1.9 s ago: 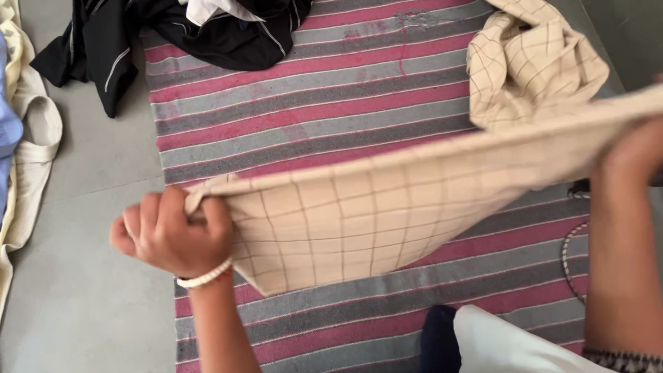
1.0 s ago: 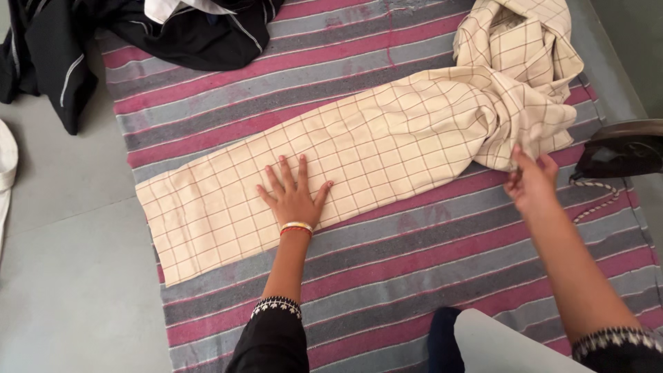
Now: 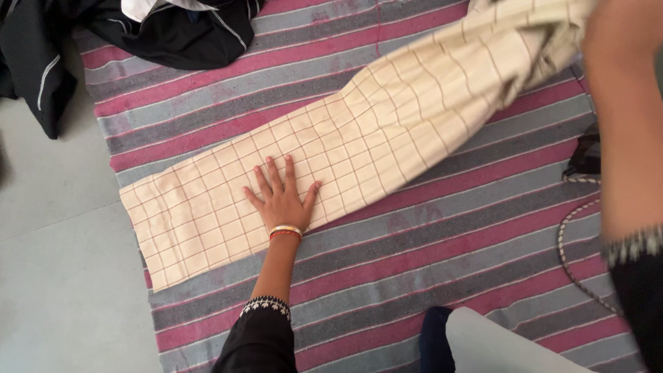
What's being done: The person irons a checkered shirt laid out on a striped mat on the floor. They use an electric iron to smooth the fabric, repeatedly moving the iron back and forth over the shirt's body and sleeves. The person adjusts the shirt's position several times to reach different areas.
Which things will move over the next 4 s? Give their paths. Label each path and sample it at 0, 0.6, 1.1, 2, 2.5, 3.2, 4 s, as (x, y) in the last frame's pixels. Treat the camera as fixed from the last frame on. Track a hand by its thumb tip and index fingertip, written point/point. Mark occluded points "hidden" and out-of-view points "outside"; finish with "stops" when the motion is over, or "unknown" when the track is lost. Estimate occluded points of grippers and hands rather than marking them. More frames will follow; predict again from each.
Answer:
cream checkered garment: (394, 124) (385, 125) (393, 129) (392, 133) (388, 134) (392, 130) (407, 114)
left hand: (318, 183)/(287, 155) (335, 193)/(321, 161) (338, 194)/(321, 161) (291, 231)/(301, 200) (301, 201)/(293, 181) (264, 132)/(250, 133) (298, 168)/(269, 145)
right hand: (616, 17)/(609, 5) (493, 99)/(500, 90) (559, 40)/(579, 18) (509, 144)/(504, 135) (464, 126)/(473, 127) (459, 48)/(466, 43) (382, 161)/(388, 125)

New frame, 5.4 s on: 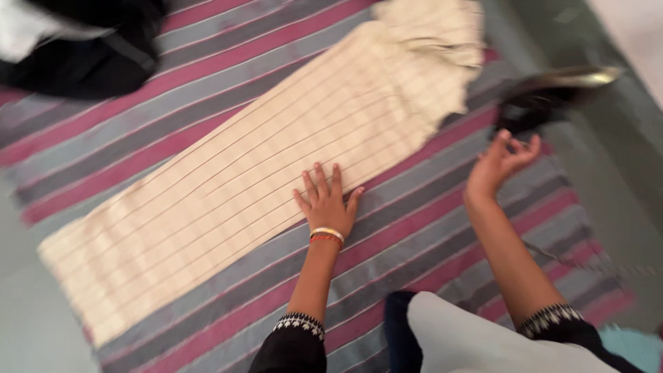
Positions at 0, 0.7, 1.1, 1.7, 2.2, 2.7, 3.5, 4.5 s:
black electric iron: (544, 100) (547, 94) (487, 104) (274, 181) (202, 200) (174, 206) (126, 224) (158, 277)
left hand: (360, 190)/(334, 165) (477, 172)/(479, 136) (442, 192)/(456, 175) (170, 221)/(169, 225) (134, 209)/(116, 197) (129, 208)/(104, 208) (76, 220)/(51, 216) (102, 243)/(89, 249)
right hand: (503, 134)/(533, 136) (534, 107)/(550, 101) (499, 117)/(498, 116) (236, 168)/(260, 160) (176, 203)/(189, 187) (150, 211)/(162, 191) (92, 232)/(113, 207) (137, 304)/(148, 276)

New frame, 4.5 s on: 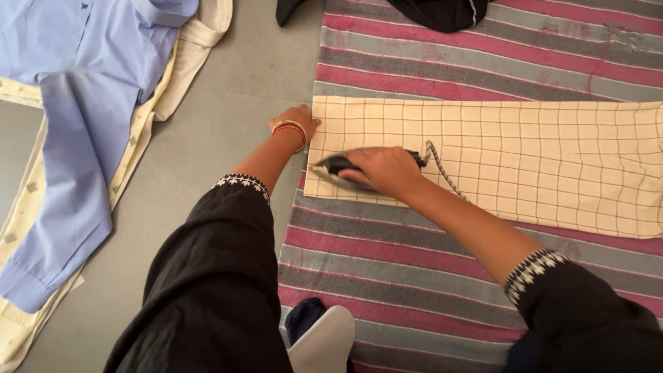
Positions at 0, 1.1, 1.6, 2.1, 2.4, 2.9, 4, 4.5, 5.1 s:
black electric iron: (365, 170) (397, 151) (382, 124) (443, 133) (419, 176) (369, 161) (349, 164) (336, 177) (348, 163)
left hand: (319, 118)/(304, 115) (344, 131)/(331, 113) (356, 173)/(343, 136) (347, 171)/(339, 135) (345, 174)/(336, 136) (319, 185)/(303, 145) (317, 181)/(294, 144) (283, 133)/(284, 129) (370, 250)/(354, 190)
right hand: (341, 176)/(353, 163) (378, 142)/(397, 133) (357, 111)/(379, 103) (432, 106)/(451, 111) (403, 166)/(423, 163) (347, 150)/(369, 145) (325, 155)/(347, 149) (303, 177)/(325, 167) (323, 155)/(345, 149)

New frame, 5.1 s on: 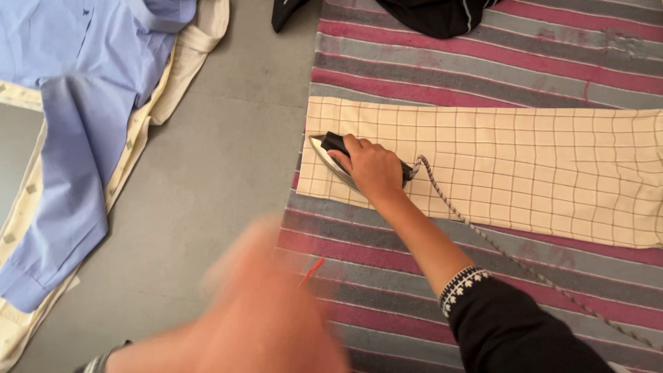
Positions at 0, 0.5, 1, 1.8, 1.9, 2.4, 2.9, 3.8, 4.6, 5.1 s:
black electric iron: (354, 163) (355, 151) (357, 165) (371, 125) (371, 120) (444, 126) (423, 184) (356, 130) (375, 171) (368, 174)
left hand: (389, 251)/(370, 191) (382, 248)/(360, 168) (373, 238)/(352, 159) (366, 156)/(331, 120) (369, 147)/(332, 111) (371, 141)/(358, 112) (351, 141)/(350, 114) (305, 120)/(305, 105) (321, 127)/(309, 117) (325, 110)/(307, 109)
right hand: (329, 155)/(351, 148) (332, 141)/(354, 136) (331, 159)/(354, 149) (355, 112)/(377, 105) (356, 102)/(378, 98) (435, 99)/(457, 106) (411, 172)/(431, 167) (335, 118)/(357, 110) (359, 162)/(379, 153) (349, 177)/(362, 159)

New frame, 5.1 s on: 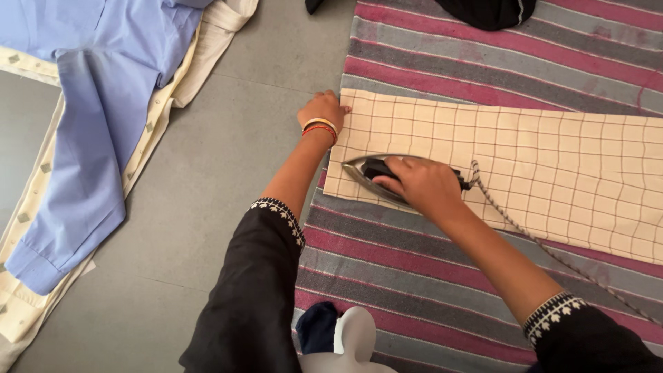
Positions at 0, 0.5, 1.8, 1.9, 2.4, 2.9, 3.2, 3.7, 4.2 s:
black electric iron: (394, 179) (373, 179) (457, 214) (466, 210) (469, 179) (496, 160) (536, 166) (494, 220) (562, 213)
left hand: (349, 107)/(329, 103) (348, 102)/(331, 100) (390, 105)/(392, 99) (400, 114)/(394, 102) (371, 159)/(390, 130) (444, 166)/(432, 123) (445, 163)/(442, 120) (439, 151)/(441, 119) (435, 160)/(438, 129)
right hand: (374, 181)/(389, 163) (349, 186)/(367, 170) (445, 224)/(453, 207) (456, 216)/(462, 204) (459, 159)/(471, 157) (493, 127)/(506, 131) (540, 133)/(548, 143) (481, 217)/(484, 207) (558, 201)/(571, 196)

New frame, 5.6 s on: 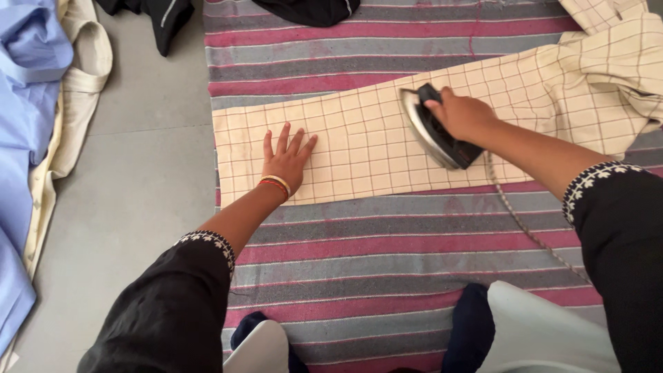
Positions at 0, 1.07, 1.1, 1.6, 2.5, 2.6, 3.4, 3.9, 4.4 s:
black electric iron: (437, 128) (356, 124) (362, 122) (434, 109) (327, 141) (314, 141) (260, 144) (266, 159) (254, 177)
left hand: (292, 162)/(314, 135) (291, 154)/(296, 126) (291, 155)/(297, 127) (287, 158)/(293, 131) (254, 158)/(252, 132) (250, 156)/(238, 124) (208, 134)/(214, 131) (191, 121)/(171, 109) (201, 121)/(207, 119)
right hand: (428, 102)/(444, 102) (337, 106)/(352, 99) (342, 104)/(357, 97) (425, 75)/(438, 86) (304, 125)/(322, 120) (288, 124)/(307, 120) (232, 134)/(252, 126) (244, 155)/(261, 145) (230, 182)/(239, 169)

